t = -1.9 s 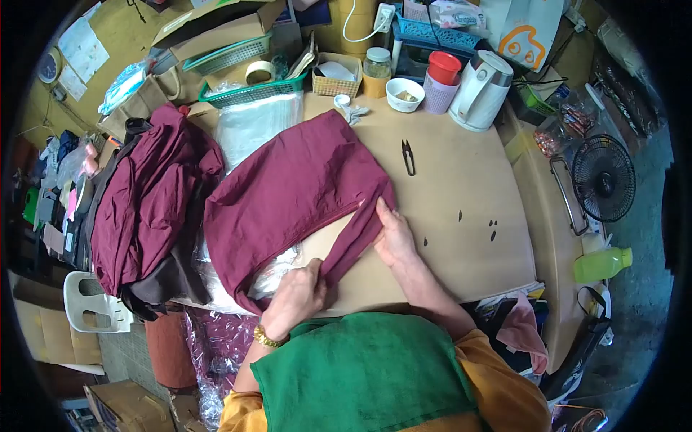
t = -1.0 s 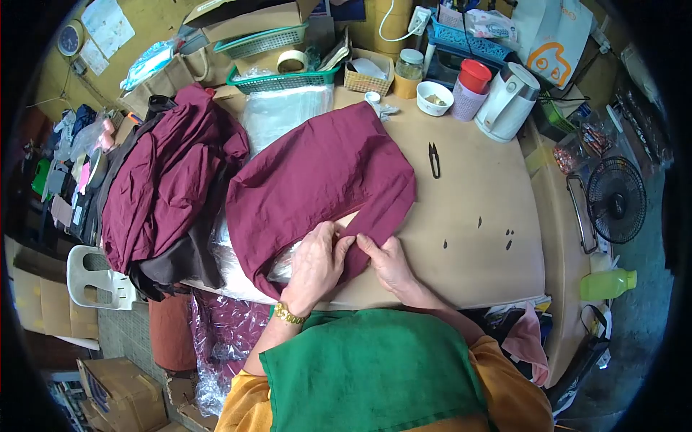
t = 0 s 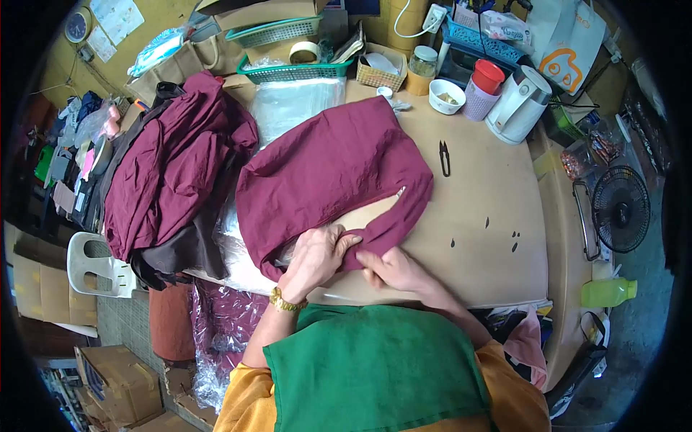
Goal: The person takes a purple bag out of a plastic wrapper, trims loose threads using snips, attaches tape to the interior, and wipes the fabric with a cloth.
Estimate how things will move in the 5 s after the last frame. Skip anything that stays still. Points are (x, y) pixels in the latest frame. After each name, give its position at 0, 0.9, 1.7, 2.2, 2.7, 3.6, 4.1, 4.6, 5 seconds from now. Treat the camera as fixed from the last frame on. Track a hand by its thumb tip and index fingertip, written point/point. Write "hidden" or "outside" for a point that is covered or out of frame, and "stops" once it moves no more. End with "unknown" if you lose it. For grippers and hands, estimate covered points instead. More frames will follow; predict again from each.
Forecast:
purple fabric shoulder bag: (333, 173) (335, 185) (331, 183) (334, 186) (349, 209) (389, 184) (368, 186) (373, 200) (359, 193)
small white wiping cloth: (399, 106) (399, 106) (399, 106) (399, 106) (399, 106) (399, 106) (382, 105) (413, 137) (381, 88)
left hand: (356, 237)/(340, 241) (362, 329)/(377, 310) (277, 239)/(295, 239) (309, 256)/(310, 249) (250, 266)/(276, 269) (304, 173)/(301, 145) (343, 226)/(333, 195) (361, 236)/(357, 206) (359, 233)/(356, 204)
right hand: (357, 264)/(355, 264) (408, 216)/(412, 218) (327, 238)/(343, 231) (287, 233)/(308, 231) (393, 280)/(384, 234) (455, 127)/(458, 113) (384, 110)/(383, 105) (412, 119)/(412, 117) (379, 82)/(380, 84)

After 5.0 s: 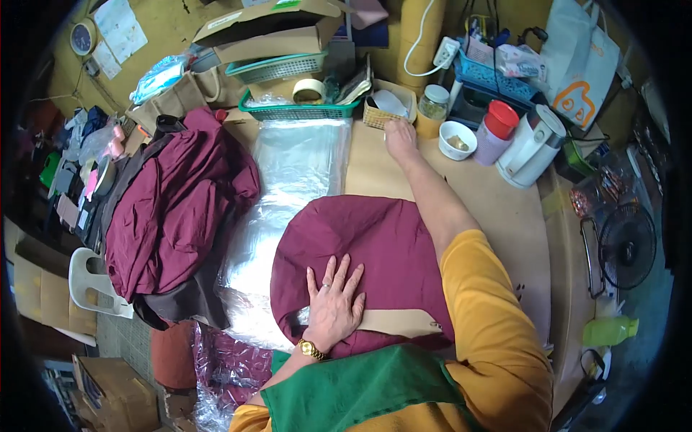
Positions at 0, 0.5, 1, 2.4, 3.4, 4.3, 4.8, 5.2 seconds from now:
purple fabric shoulder bag: (362, 259) (368, 268) (372, 268) (378, 271) (377, 271) (376, 276) stops
small white wiping cloth: (389, 132) (398, 212) (371, 307) (389, 316) (368, 316) (392, 323) (375, 318) (376, 323)
left hand: (362, 296)/(360, 267) (359, 295)/(358, 267) (354, 295)/(361, 269) (355, 291)/(361, 268) (354, 295)/(360, 269) (352, 303)/(349, 300) stops
right hand: (387, 125)/(388, 126) (391, 195)/(389, 196) (374, 307)/(370, 305) (392, 310)/(392, 312) (374, 311)/(375, 311) (397, 322)/(395, 319) (385, 319)/(382, 317) (383, 322)/(381, 321)

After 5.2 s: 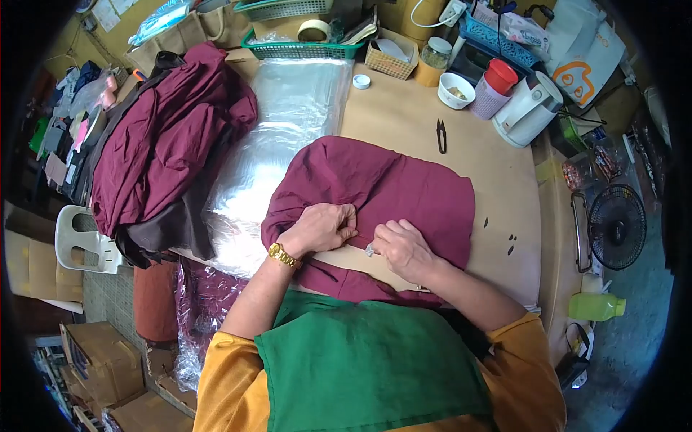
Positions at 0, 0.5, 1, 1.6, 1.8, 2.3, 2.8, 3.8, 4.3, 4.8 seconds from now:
purple fabric shoulder bag: (371, 201) (372, 201) (372, 202) (374, 202) (375, 202) (389, 192) (383, 163) stops
small white wiping cloth: (371, 249) (355, 245) (367, 249) (359, 246) (393, 246) (373, 217) (360, 171) (323, 237) (348, 248) (336, 244)
left hand: (355, 232)/(346, 227) (351, 227)/(344, 225) (350, 226)/(345, 223) (357, 228)/(348, 224) (357, 226)/(348, 223) (303, 232)/(306, 231) (323, 251)/(318, 216) (324, 252)/(316, 215) (332, 243)/(320, 213) (326, 241)/(315, 215)
right hand: (377, 250)/(376, 249) (360, 243)/(360, 240) (373, 247)/(375, 246) (365, 241)/(366, 240) (396, 239)/(396, 239) (384, 214)/(385, 212) (366, 168)/(367, 168) (329, 237)/(335, 238) (356, 252)/(357, 247) (344, 240)/(349, 241)

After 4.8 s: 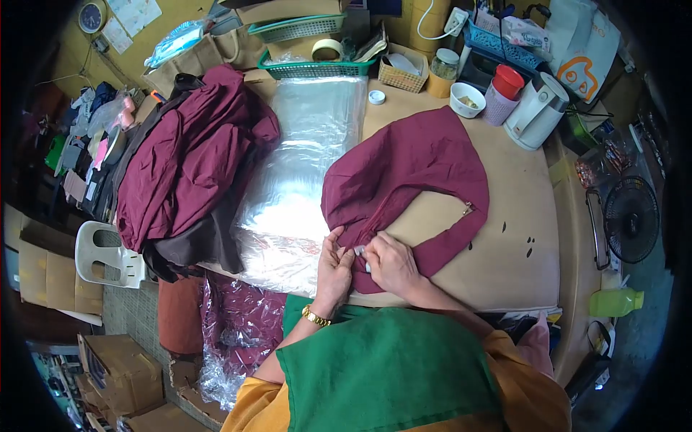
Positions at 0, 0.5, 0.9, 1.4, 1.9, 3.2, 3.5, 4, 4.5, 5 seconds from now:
purple fabric shoulder bag: (404, 175) (402, 175) (403, 175) (368, 189) (352, 172) (345, 182) stops
small white wiping cloth: (362, 255) (351, 230) (349, 230) (420, 194) (392, 178) (400, 226) (379, 226) (389, 239) (386, 239) (375, 238)
left hand: (352, 252)/(341, 228) (352, 251)/(341, 227) (352, 251)/(340, 226) (389, 271)/(384, 255) (384, 249)/(375, 254) (378, 260)/(380, 227) (380, 264)/(373, 222) (378, 263)/(370, 221) stops
right hand: (369, 251)/(374, 251) (357, 232)/(364, 234) (353, 229)/(359, 230) (426, 199)/(419, 198) (380, 186)/(388, 186) (402, 225)/(403, 216) (382, 230)/(386, 222) (390, 239)/(388, 232) (388, 239)/(390, 234) (383, 240)/(385, 236)

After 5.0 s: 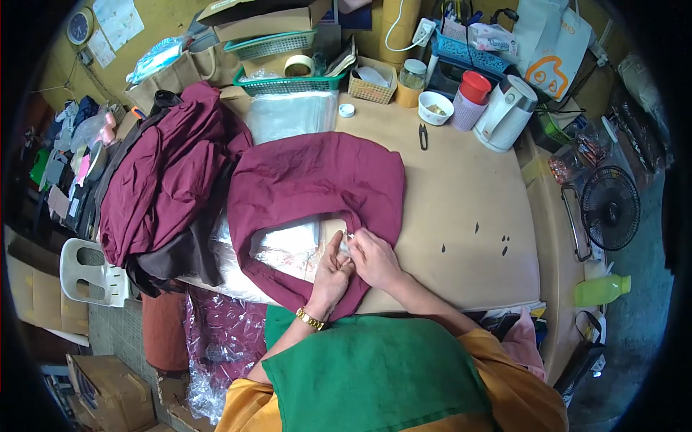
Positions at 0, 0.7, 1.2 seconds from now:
purple fabric shoulder bag: (317, 194) (365, 217) (360, 191)
small white wiping cloth: (347, 245) (396, 143) hidden
left hand: (352, 265)/(338, 232) (320, 241)/(300, 207) (246, 157)/(248, 155)
right hand: (355, 247)/(356, 243) (424, 137)/(419, 139) (457, 128)/(462, 131)

